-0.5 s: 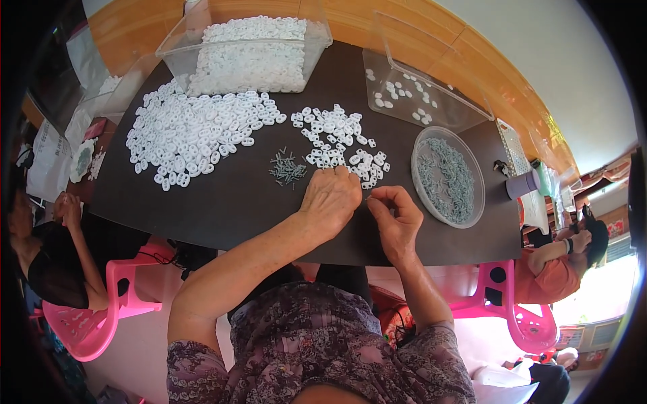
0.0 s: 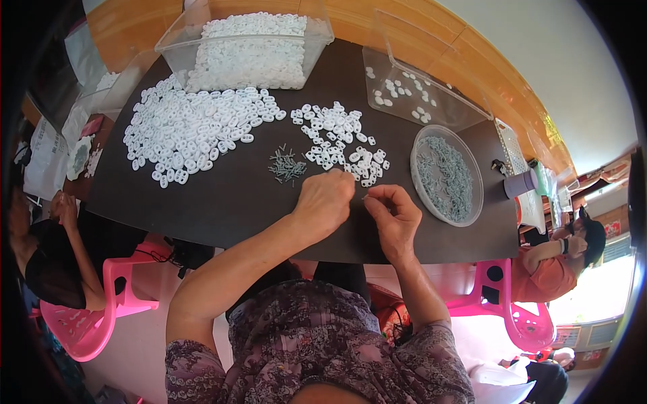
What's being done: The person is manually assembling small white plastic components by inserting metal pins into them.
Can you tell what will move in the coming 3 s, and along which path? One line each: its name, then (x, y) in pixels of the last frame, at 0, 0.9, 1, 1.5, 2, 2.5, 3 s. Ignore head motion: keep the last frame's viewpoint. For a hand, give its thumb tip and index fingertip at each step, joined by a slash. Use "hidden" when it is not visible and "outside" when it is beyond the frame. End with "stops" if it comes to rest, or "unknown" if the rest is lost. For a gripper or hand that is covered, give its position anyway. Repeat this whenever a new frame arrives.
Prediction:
small metal pin: (365, 196) (319, 215) (318, 215) (317, 214) (314, 216) (311, 217) hidden
left hand: (340, 198)/(342, 190) (312, 217)/(313, 214) (310, 216)/(311, 212) (308, 218)/(309, 214) (307, 219)/(306, 215) (307, 220)/(304, 217) (302, 217)/(301, 214)
right hand: (369, 200)/(372, 194) (326, 216)/(329, 208) (324, 218)/(326, 210) (324, 218)/(326, 207) (319, 218)/(323, 210) (317, 219)/(319, 212) (315, 219)/(315, 213)

